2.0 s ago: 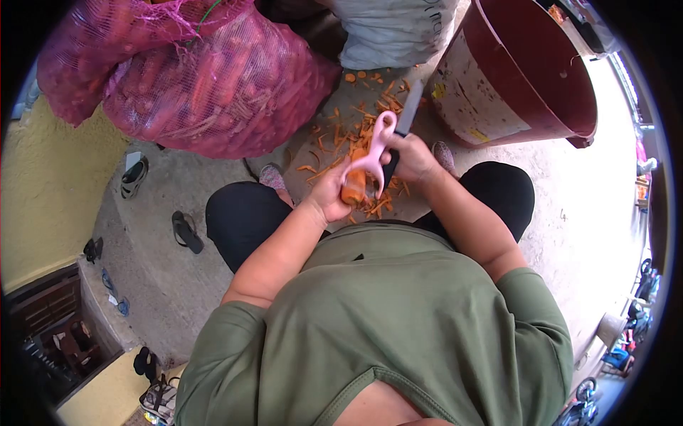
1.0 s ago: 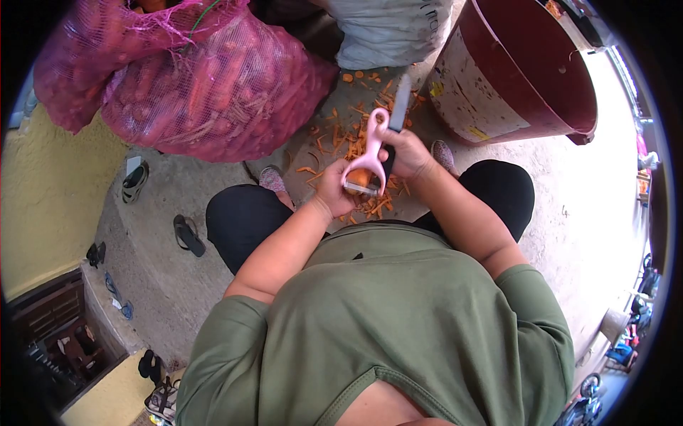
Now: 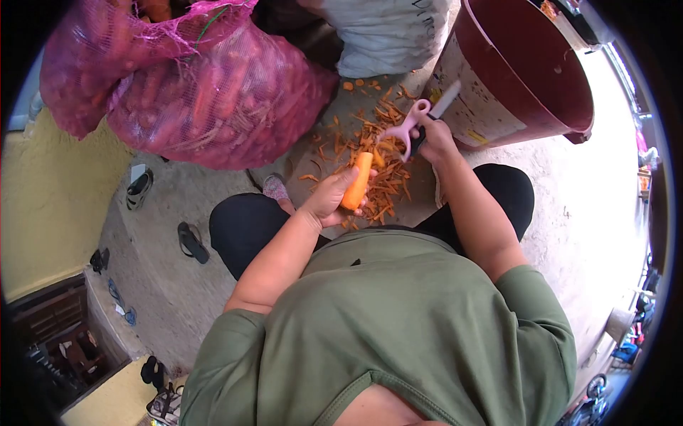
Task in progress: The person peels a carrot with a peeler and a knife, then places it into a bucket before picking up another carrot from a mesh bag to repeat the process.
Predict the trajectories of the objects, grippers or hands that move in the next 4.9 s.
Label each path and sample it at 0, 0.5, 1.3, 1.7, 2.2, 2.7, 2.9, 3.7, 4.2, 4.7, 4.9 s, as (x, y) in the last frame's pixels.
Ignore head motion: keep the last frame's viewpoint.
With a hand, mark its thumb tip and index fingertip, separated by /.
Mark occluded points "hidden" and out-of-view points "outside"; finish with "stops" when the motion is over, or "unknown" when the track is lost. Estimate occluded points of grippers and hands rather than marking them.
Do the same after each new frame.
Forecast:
short carrot: (357, 181) (339, 162) (339, 156) (359, 168) (344, 162) (343, 161) (343, 163) (447, 73) hidden hidden hidden
pink peeler: (404, 129) (392, 187) (383, 198) (388, 200) (392, 189) (392, 190) (392, 192) (406, 194) (402, 181) (395, 176) (394, 176)
black-handled knife: (434, 115) (370, 168) (376, 163) (372, 166) (367, 169) (367, 169) (367, 170) hidden hidden hidden hidden
left hand: (358, 173)/(370, 173) (345, 175)/(335, 161) (337, 148)/(333, 145) (369, 181)/(367, 168) (355, 174)/(346, 164) (353, 174)/(345, 164) (353, 175)/(344, 165) (458, 69)/(456, 61) outside outside outside
right hand: (415, 114)/(412, 115) (380, 185)/(386, 179) (367, 180)/(374, 184) (367, 178)/(373, 175) (377, 188)/(386, 182) (376, 188)/(384, 181) (377, 191)/(386, 185) (389, 186)/(400, 181) (388, 166)/(399, 177) (384, 171)/(393, 171) (383, 171)/(393, 172)

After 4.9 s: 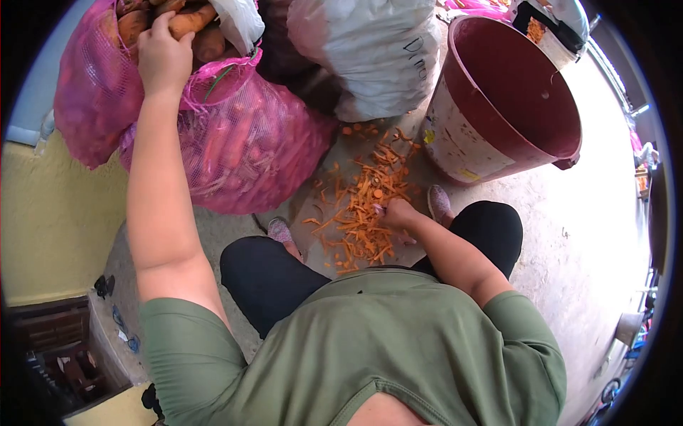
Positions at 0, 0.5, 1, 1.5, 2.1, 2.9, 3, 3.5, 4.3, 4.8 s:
long carrot: (189, 22) (290, 162) (354, 210) (348, 220) (347, 230) (344, 228) (343, 228) (343, 231) (338, 226) (349, 233)
pink peeler: (391, 220) (390, 194) (363, 209) (360, 216) (359, 216) (391, 167) (361, 212) (362, 215) (373, 190) (399, 162)
black-handled knife: hidden (404, 184) (394, 181) (389, 189) (387, 188) (423, 159) (390, 186) (389, 192) (406, 174) (429, 158)
left hand: (189, 29)/(173, 10) (279, 195)/(303, 171) (333, 208)/(356, 214) (332, 216)/(355, 219) (333, 222)/(356, 225) (331, 222)/(352, 227) (331, 220)/(354, 224) (331, 224)/(352, 228) (328, 218)/(347, 220) (338, 226)/(358, 232)
right hand: (380, 216)/(389, 217) (389, 187)/(389, 186) (377, 183)/(373, 184) (376, 186)/(373, 190) (369, 193)/(366, 194) (408, 148)/(406, 151) (373, 186)/(370, 188) (371, 194)/(369, 192) (388, 169)/(388, 167) (408, 150)/(407, 151)

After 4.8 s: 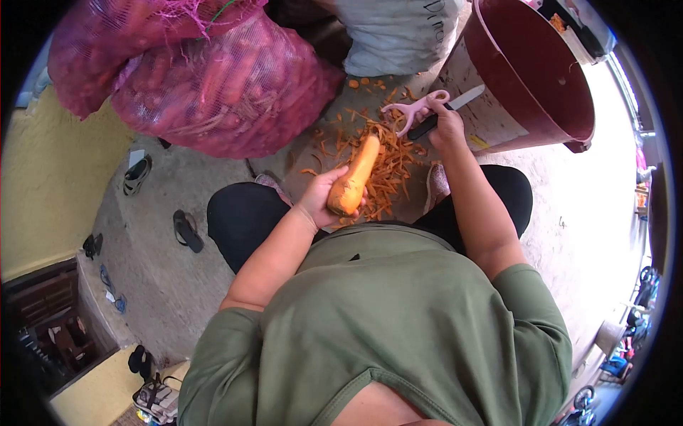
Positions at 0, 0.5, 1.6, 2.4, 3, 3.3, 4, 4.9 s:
long carrot: (355, 176) (353, 180) (367, 144) (356, 128) (355, 135) stops
pink peeler: (413, 110) (371, 142) (413, 100) (375, 108) (408, 82) (362, 126) (415, 74) (419, 72)
black-handled knife: (445, 110) (406, 125) (452, 100) (410, 92) (441, 82) (397, 99) (448, 78) (454, 78)
left hand: (344, 167)/(365, 176) (347, 165)/(368, 172) (354, 130)/(378, 142) (346, 113)/(369, 114) (342, 122)/(358, 129) (339, 115)/(358, 120) (334, 122)/(354, 131) (336, 122)/(356, 130)
right hand: (424, 98)/(423, 100) (388, 123)/(385, 125) (439, 85)/(436, 86) (394, 86)/(391, 87) (426, 68)/(423, 70) (378, 100)/(376, 100) (436, 62)/(435, 63) (441, 62)/(439, 63)

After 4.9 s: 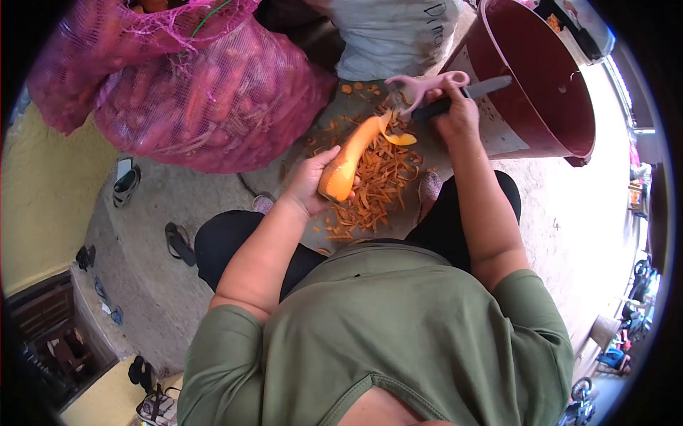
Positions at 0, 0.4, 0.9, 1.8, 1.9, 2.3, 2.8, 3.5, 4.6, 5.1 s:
long carrot: (351, 158) (350, 163) (346, 165) (346, 166) (341, 161) (349, 171) (343, 165) (346, 174) (343, 169) (345, 167)
pink peeler: (423, 88) (369, 147) (367, 150) (423, 93) (393, 112) (424, 93) (372, 141) (394, 113) (385, 118) (402, 102)
black-handled knife: (460, 96) (405, 120) (399, 121) (458, 95) (433, 100) (457, 97) (402, 114) (428, 104) (419, 105) (434, 105)
right hand: (447, 78)/(444, 78) (385, 123)/(382, 119) (382, 124)/(378, 122) (445, 82)/(447, 82) (418, 93)/(417, 91) (445, 83)/(445, 83) (388, 115)/(386, 116) (415, 97)/(414, 96) (408, 98)/(406, 96) (423, 88)/(419, 89)

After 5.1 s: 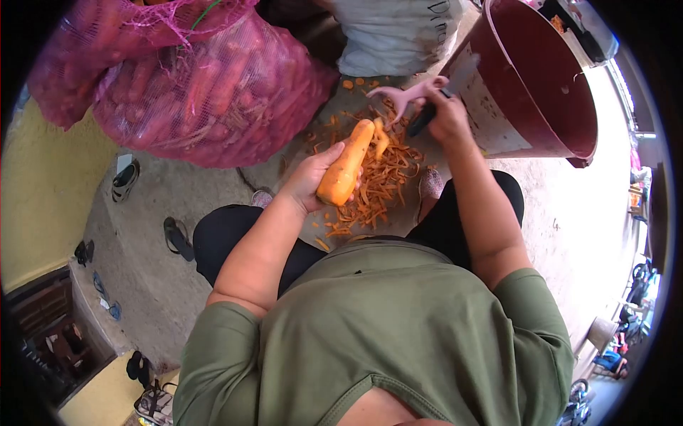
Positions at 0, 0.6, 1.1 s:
pink peeler: (404, 98) (411, 94) (387, 113)
right hand: (426, 84)/(422, 85) (432, 84)/(431, 83) (408, 96)/(405, 94)

